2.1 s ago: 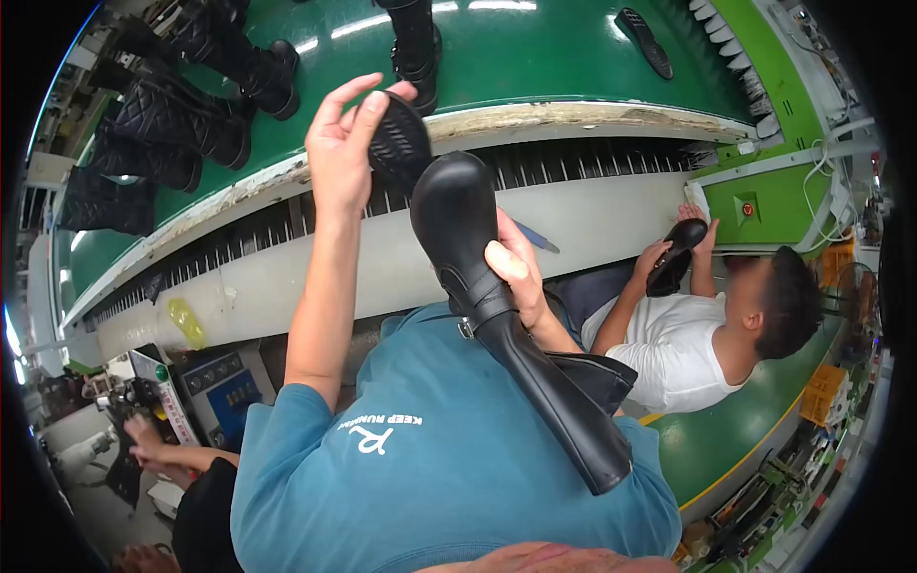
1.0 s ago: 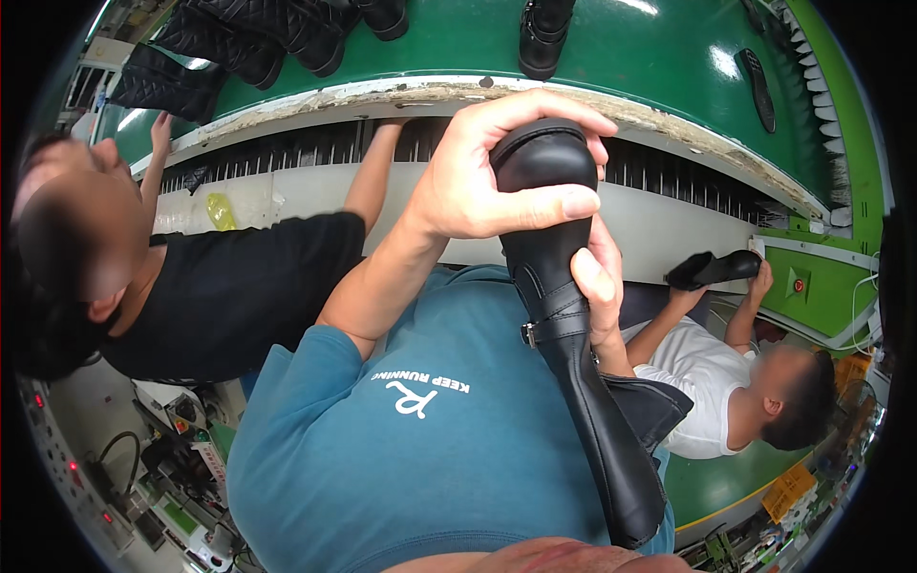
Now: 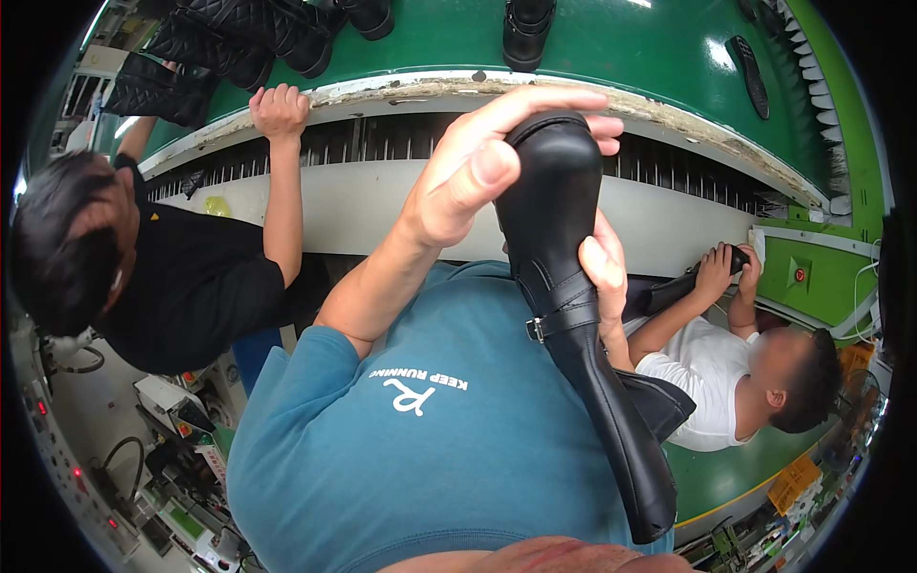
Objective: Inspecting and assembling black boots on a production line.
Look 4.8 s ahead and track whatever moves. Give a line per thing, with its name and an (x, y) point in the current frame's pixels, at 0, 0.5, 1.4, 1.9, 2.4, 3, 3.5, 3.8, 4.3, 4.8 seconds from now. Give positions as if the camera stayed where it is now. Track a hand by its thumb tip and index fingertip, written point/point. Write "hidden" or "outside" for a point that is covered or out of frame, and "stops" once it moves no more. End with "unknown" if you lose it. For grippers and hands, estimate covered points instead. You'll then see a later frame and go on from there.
black buckled tall boot: (570, 324) (565, 322) (556, 327) (549, 310) (552, 303) (572, 305) (570, 184) (497, 170) (514, 165) (542, 118)
black rubber sole: (545, 120) (536, 129) (522, 141) (478, 146) (507, 178) (529, 181) (474, 287) (470, 278) (488, 275) (477, 280)
left hand: (520, 170)/(590, 87) (575, 207)/(590, 107) (556, 213)/(542, 113) (492, 204)/(467, 118) (489, 255)/(483, 150) (499, 237)/(507, 170) (466, 343)/(532, 222) (464, 322)/(502, 240) (504, 296)/(508, 224) (499, 301)/(510, 240)
right hand: (591, 237)/(538, 190) (577, 248)/(540, 191) (557, 246)/(531, 190) (568, 236)/(560, 204) (567, 246)/(574, 223) (583, 249)/(586, 206) (610, 207)/(567, 183) (549, 222)/(544, 187) (505, 289)/(542, 268) (490, 306)/(541, 176)

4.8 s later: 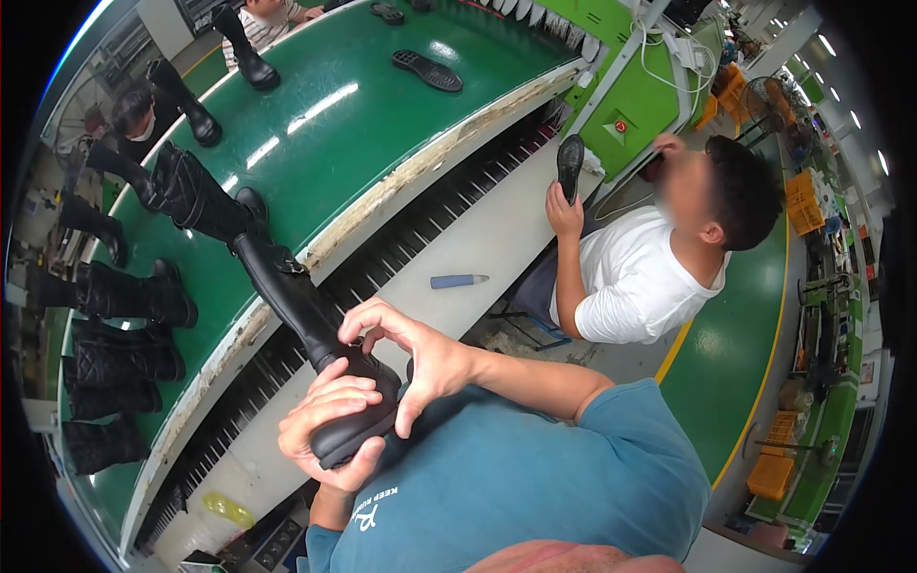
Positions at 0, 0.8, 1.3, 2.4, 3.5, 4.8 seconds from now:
black buckled tall boot: (308, 308) (406, 262) (319, 366) (317, 385) (286, 306) (393, 306)
black rubber sole: (368, 434) (380, 384) (434, 358) (428, 309) (409, 356) (449, 373)
left hand: (386, 436)/(358, 397) (267, 343)/(285, 344) (414, 374)/(377, 321) (422, 373)/(375, 319) (352, 364)/(318, 282) (472, 384)/(393, 319)
right hand: (400, 436)/(347, 335) (401, 317)/(392, 301) (404, 319)/(393, 246) (426, 300)/(397, 278) (439, 400)/(424, 290) (470, 355)/(481, 338)

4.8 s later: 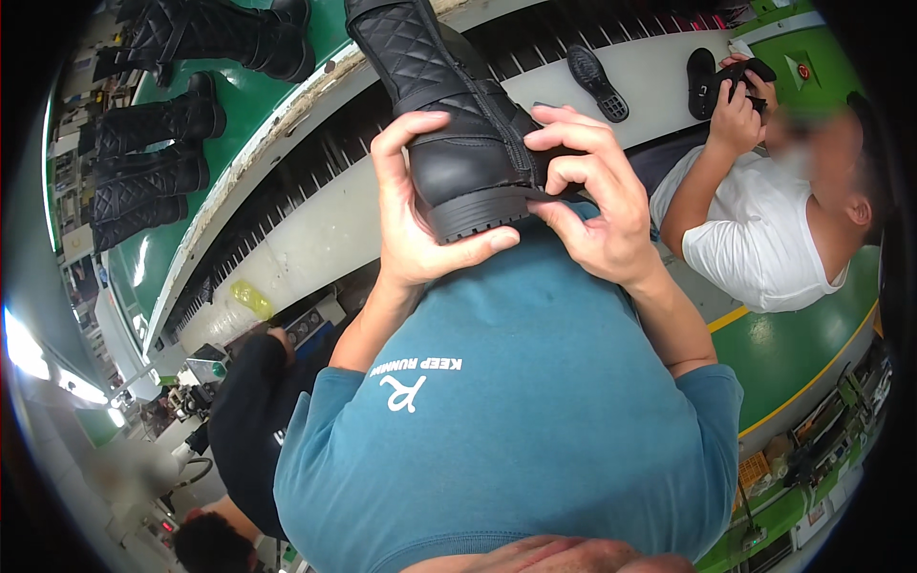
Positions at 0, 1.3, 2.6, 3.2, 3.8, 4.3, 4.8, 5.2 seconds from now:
black buckled tall boot: (447, 100) (447, 138) (403, 58) (427, 62) outside outside outside outside
black rubber sole: (494, 213) (475, 252) (337, 184) (382, 169) (419, 39) (422, 39) (440, 24) (440, 27)
left hand: (518, 240)/(441, 117) (472, 282)/(440, 217) (244, 223)/(249, 75) (344, 189)/(254, 135) (393, 33)/(368, 8) (424, 21)/outside (413, 13)/outside (413, 13)/outside
right hand: (534, 201)/(554, 184) (496, 260)/(536, 180) (512, 42)/(426, 64) (410, 103)/(403, 59) (432, 15)/outside (437, 7)/outside (442, 9)/outside (445, 10)/outside

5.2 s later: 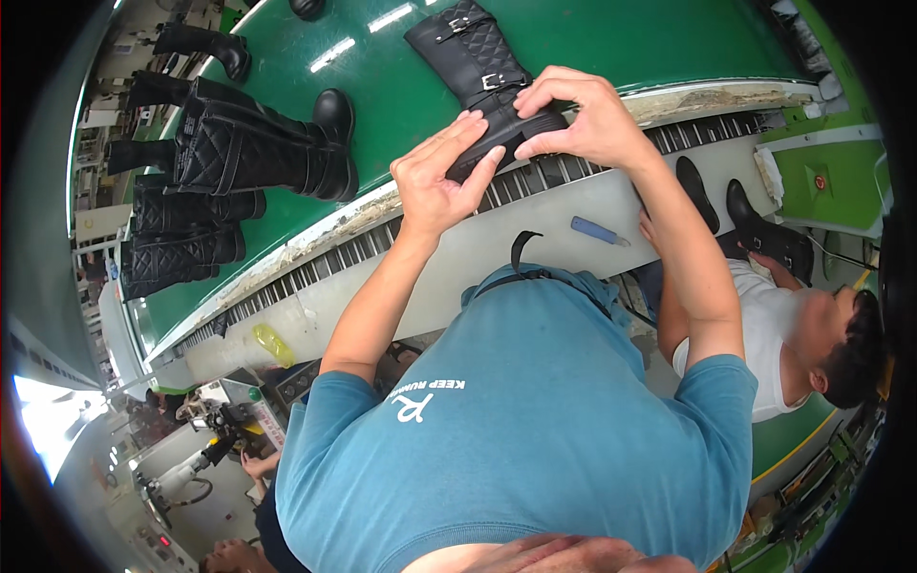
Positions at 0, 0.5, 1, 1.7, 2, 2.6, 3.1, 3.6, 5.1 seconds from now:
black buckled tall boot: (484, 77) (521, 117) (552, 85) outside (573, 26) outside outside outside (747, 528)
black rubber sole: (509, 152) (509, 226) (513, 218) (440, 55) (448, 49) (467, 34) hidden hidden hidden
left hand: (494, 151)/(482, 125) (514, 232)/(482, 166) (509, 220)/(483, 151) (440, 87)/(390, 54) (540, 71)/outside (454, 14)/outside (538, 38)/outside (432, 14)/outside (725, 430)/(728, 424)
right hand: (526, 155)/(520, 103) (525, 143)/(524, 121) (549, 148)/(573, 104) unknown

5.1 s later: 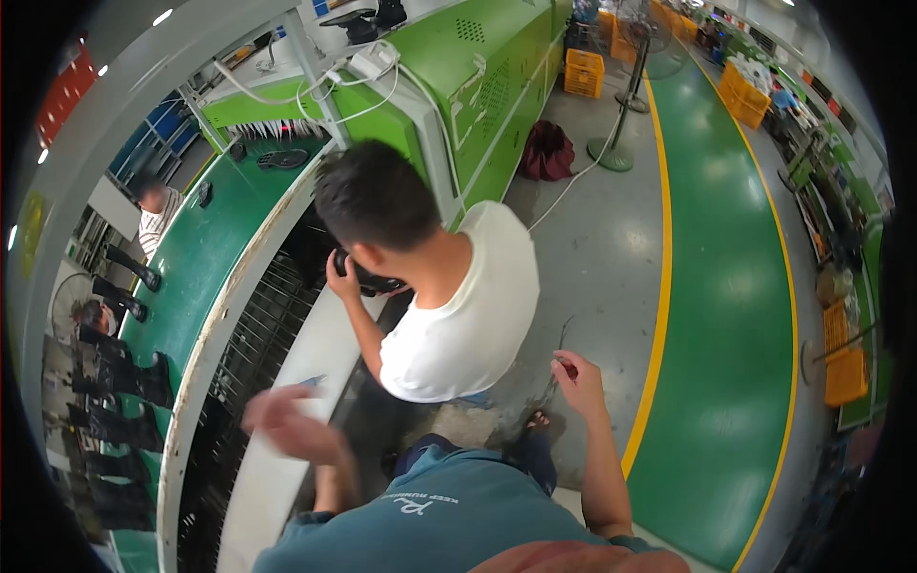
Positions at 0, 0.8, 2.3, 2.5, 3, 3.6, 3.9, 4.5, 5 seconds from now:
black buckled tall boot: (390, 13) (390, 13) (537, 70) (551, 68) (563, 108) (555, 121) (555, 116) (564, 142) (570, 131)
left hand: (285, 400)/(277, 394) (614, 226)/(613, 224) (565, 58)/(514, 25) (561, 54)/(529, 38) (526, 81)/(523, 90) (514, 106)/(511, 113) (529, 104)/(524, 109) (300, 23)/(285, 37) (292, 10)/(283, 15)
right hand: (556, 365)/(557, 355) (583, 163)/(580, 153) (520, 71)/(507, 52) (539, 99)/(525, 81) (556, 138)/(535, 124) (558, 151)/(531, 141) (554, 145)/(531, 137) (565, 162)/(558, 163) (567, 152)/(566, 156)

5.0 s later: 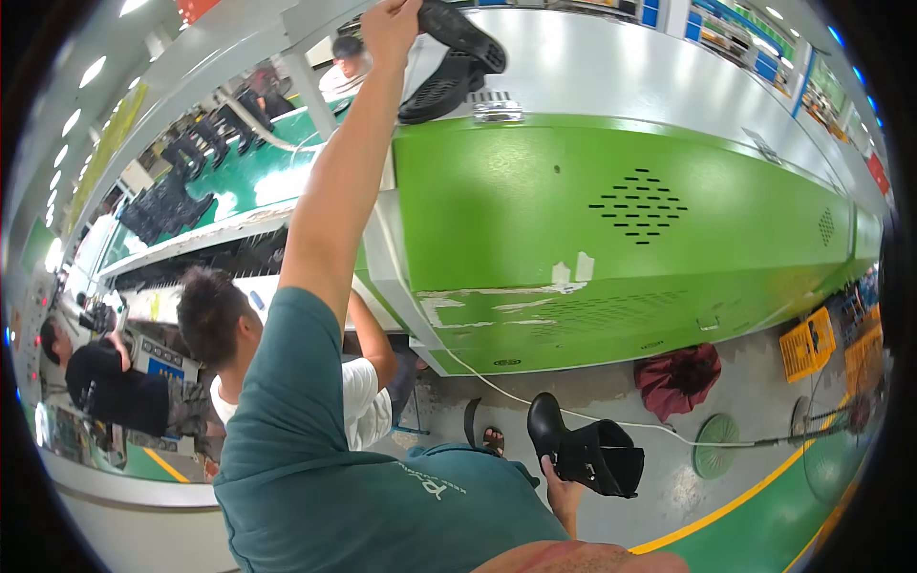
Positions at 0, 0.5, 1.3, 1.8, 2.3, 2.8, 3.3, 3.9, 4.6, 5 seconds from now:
black buckled tall boot: (585, 451) (536, 436) (324, 491) (259, 453) (224, 414) (195, 353) (185, 313) (171, 289) (155, 270) (154, 270)
black rubber sole: (461, 34) (215, 365) (150, 477) (145, 425) (145, 368) (149, 314) (155, 287) (153, 237) stops
left hand: (416, 6)/(411, 6) (160, 306)/(162, 285) (129, 456)/(129, 449) (129, 403)/(131, 398) (135, 339)/(138, 335) (148, 286)/(153, 282) (153, 267)/(162, 261) (138, 238)/(165, 228) (145, 239)/(160, 223) (147, 241)/(159, 224)
right hand: (545, 459)/(549, 456) (514, 466)/(520, 451) (326, 518)/(331, 503) (253, 468)/(259, 454) (218, 421)/(226, 409) (195, 351)/(203, 341) (182, 316)/(188, 308) (167, 287)/(178, 268) (164, 284)/(175, 259) (162, 284)/(174, 260)

